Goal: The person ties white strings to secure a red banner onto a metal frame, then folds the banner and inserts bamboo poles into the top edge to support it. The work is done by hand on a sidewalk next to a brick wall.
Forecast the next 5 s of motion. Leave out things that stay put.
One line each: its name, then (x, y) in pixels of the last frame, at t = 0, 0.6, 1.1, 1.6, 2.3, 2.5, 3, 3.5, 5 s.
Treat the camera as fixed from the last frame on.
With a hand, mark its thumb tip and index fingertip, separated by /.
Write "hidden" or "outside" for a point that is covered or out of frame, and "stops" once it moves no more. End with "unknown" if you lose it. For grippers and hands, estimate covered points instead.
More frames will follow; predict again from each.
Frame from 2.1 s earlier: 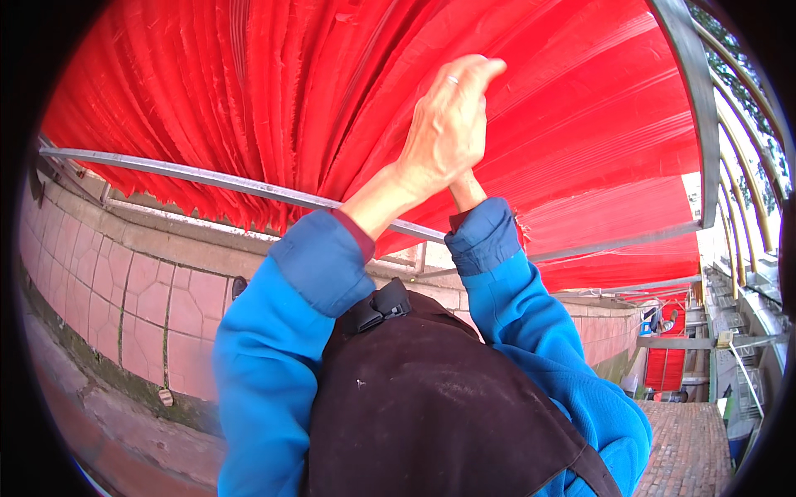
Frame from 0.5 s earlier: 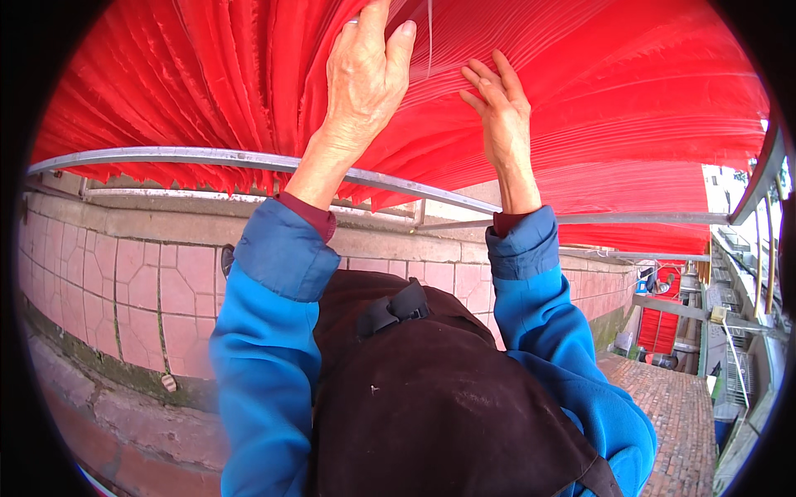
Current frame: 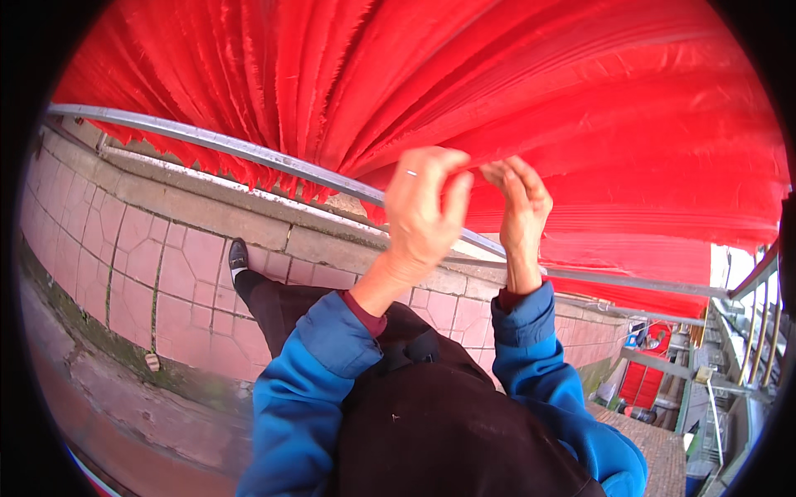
red hanging fabric: (479, 143) (454, 123) (461, 132) (460, 130) (444, 132) (438, 128) (436, 128) (440, 128) (488, 90)
left hand: (463, 175)/(464, 157) (448, 164)/(447, 153) (454, 164)/(454, 156) (443, 125)/(420, 108) (381, 111)/(382, 111) (403, 129)/(401, 129) (387, 118)/(390, 118) (401, 123)/(397, 124) (456, 59)/(453, 47)
right hand: (510, 169)/(507, 154) (464, 138)/(478, 144) (484, 142)/(483, 144) (498, 158)/(488, 166) (518, 168)/(509, 178) (446, 160)/(450, 173) (483, 148)/(472, 172) (480, 151)/(470, 173) (538, 116)/(526, 161)

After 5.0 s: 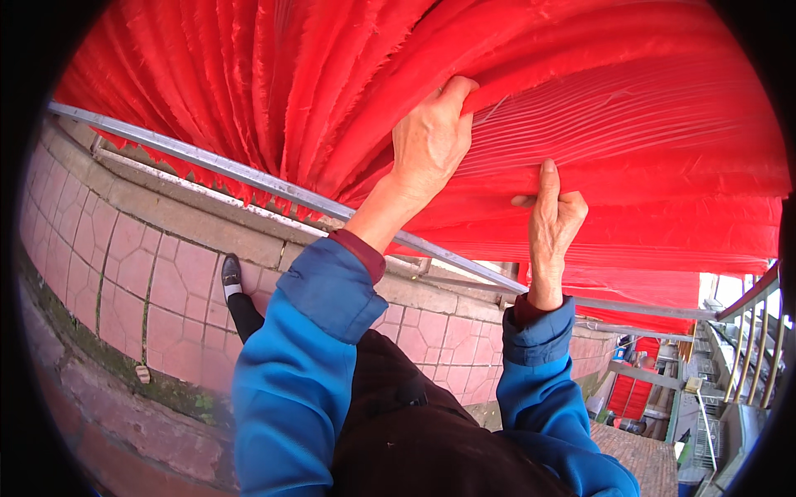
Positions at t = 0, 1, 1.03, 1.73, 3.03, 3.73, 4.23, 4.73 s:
red hanging fabric: (504, 137) (524, 149) (524, 149) (511, 147) (477, 123) (480, 125) (482, 120) (524, 82)
left hand: (471, 99)/(470, 87) (488, 140)/(483, 103) (485, 138)/(479, 100) (450, 116)/(452, 72) (457, 146)/(457, 142) (423, 98)/(420, 96) (449, 112)/(446, 99) (514, 63)/(501, 55)
right hand: (546, 161)/(531, 203) (545, 168)/(530, 200) (546, 168)/(531, 200) (560, 170)/(542, 203) (494, 124)/(496, 154) (516, 135)/(517, 167) (509, 131)/(509, 159) (529, 89)/(528, 118)

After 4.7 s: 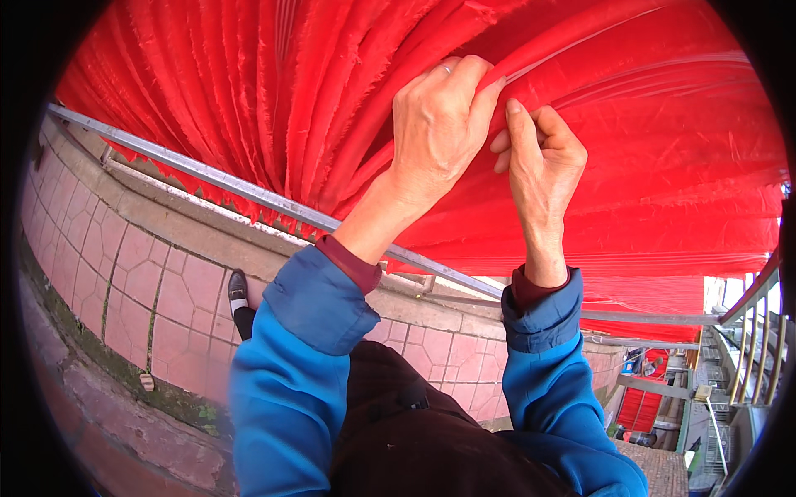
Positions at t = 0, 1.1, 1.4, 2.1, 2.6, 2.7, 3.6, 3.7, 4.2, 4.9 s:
red hanging fabric: (504, 99) (503, 108) (497, 120) (428, 118) (448, 93) (444, 94) (437, 136) (426, 132) (391, 59) (394, 28)
left hand: (493, 82)/(480, 75) (466, 74)/(460, 69) (470, 135)/(470, 130) (432, 172)/(429, 160) (415, 84)/(410, 70) (397, 78)/(394, 72) (399, 173)/(402, 169) (383, 165)/(382, 161) (349, 88)/(345, 83) (374, 101)/(377, 96)
right hand: (510, 106)/(511, 133) (536, 124)/(531, 149) (519, 122)/(515, 148) (444, 73)/(451, 114) (470, 110)/(472, 145) (482, 115)/(483, 151) (473, 137)/(470, 169) (462, 143)/(457, 167) (424, 74)/(445, 46) (427, 2)/(442, 39)

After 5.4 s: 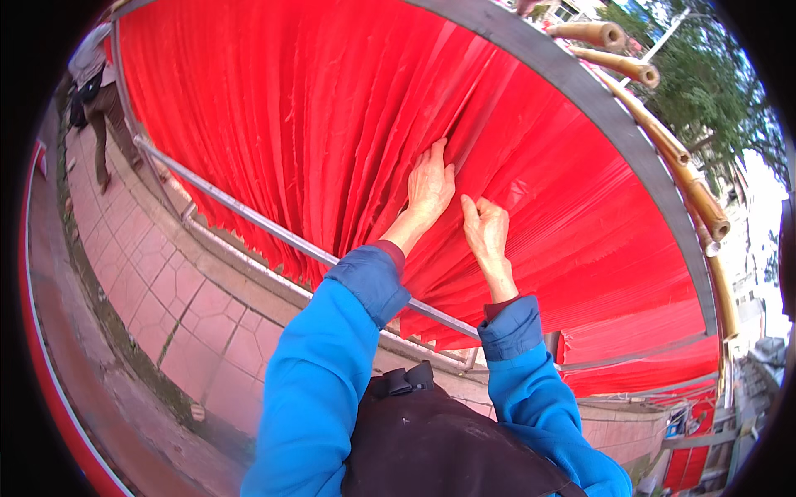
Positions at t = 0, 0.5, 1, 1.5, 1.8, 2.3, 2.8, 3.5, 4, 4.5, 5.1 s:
red hanging fabric: (463, 180) (459, 182) (454, 183) (471, 167) (466, 158) (470, 162) (470, 162) (488, 162) (488, 156) (512, 196) (520, 198)
left hand: (447, 165)/(441, 143) (434, 163)/(434, 162) (450, 141)/(449, 135) (472, 124)/(470, 114) (457, 128)/(459, 122) (463, 152)/(455, 151) (471, 144)/(469, 124) (499, 118)/(495, 113) (485, 117)/(485, 110) (527, 164)/(531, 148) (538, 168)/(534, 152)
right hand: (465, 197)/(475, 218) (468, 206)/(473, 227) (451, 208)/(454, 227) (489, 162)/(495, 164) (497, 154)/(500, 154) (482, 165)/(484, 165) (469, 168)/(475, 171) (507, 134)/(511, 133) (508, 149)/(512, 151) (544, 165)/(548, 164) (530, 179)/(528, 176)

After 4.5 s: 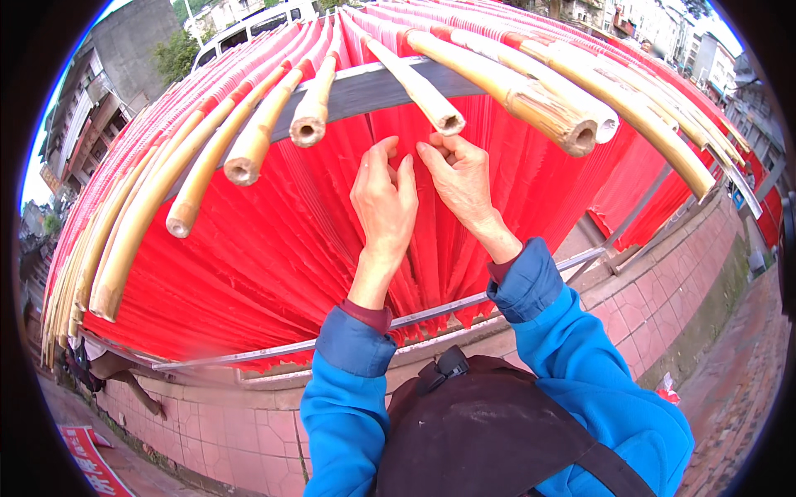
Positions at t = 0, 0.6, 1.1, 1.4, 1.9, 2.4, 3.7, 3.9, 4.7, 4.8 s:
red hanging fabric: (420, 193) (427, 190) (423, 187) (415, 186) (420, 187) (421, 182) (359, 221) (353, 214) (348, 240) (338, 244)
left hand: (406, 161)/(396, 147) (417, 155)/(403, 144) (412, 165)/(409, 158) (403, 164)/(404, 158) (399, 145)/(402, 141) (401, 135)/(401, 133) (340, 217)/(329, 212) (351, 222)/(347, 222) (324, 280)/(316, 271) (300, 273)/(288, 264)
right hand: (420, 146)/(424, 140) (420, 169)/(417, 166) (416, 178)/(414, 176) (420, 178)/(419, 176) (422, 144)/(420, 135) (423, 132)/(419, 124) (407, 217)/(403, 205) (377, 225)/(374, 214) (365, 237)/(372, 232) (361, 241)/(366, 232)

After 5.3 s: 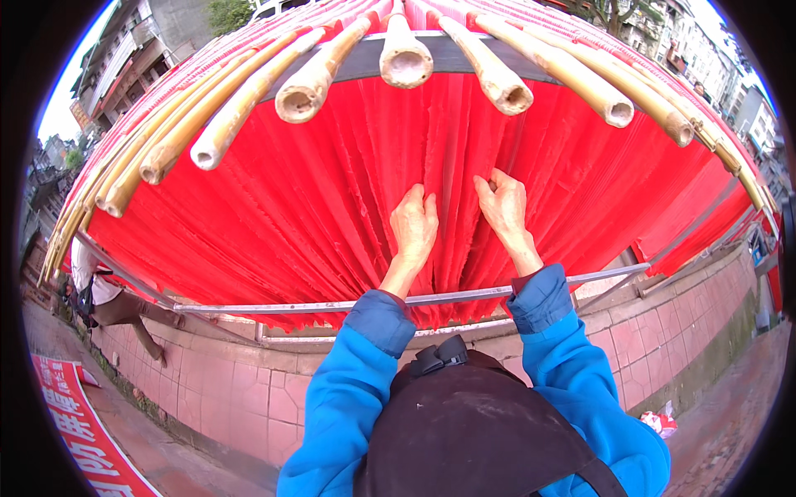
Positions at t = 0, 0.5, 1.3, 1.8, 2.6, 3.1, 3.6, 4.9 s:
red hanging fabric: (450, 193) (455, 204) (447, 189) (441, 208) (426, 205) (404, 199) (392, 203) (370, 201)
left hand: (428, 196)/(422, 197) (436, 217)/(431, 218) (424, 198)/(420, 201) (420, 225)/(413, 219) (406, 218)/(399, 218) (418, 224)/(404, 196) (366, 215)/(353, 207) (332, 210)/(316, 201)
right hand: (478, 177)/(489, 188) (476, 188)/(492, 173) (474, 180)/(485, 192) (462, 200)/(468, 200) (442, 189)/(448, 187) (391, 202)/(384, 189) (407, 192)/(426, 161) (403, 168)/(411, 181)

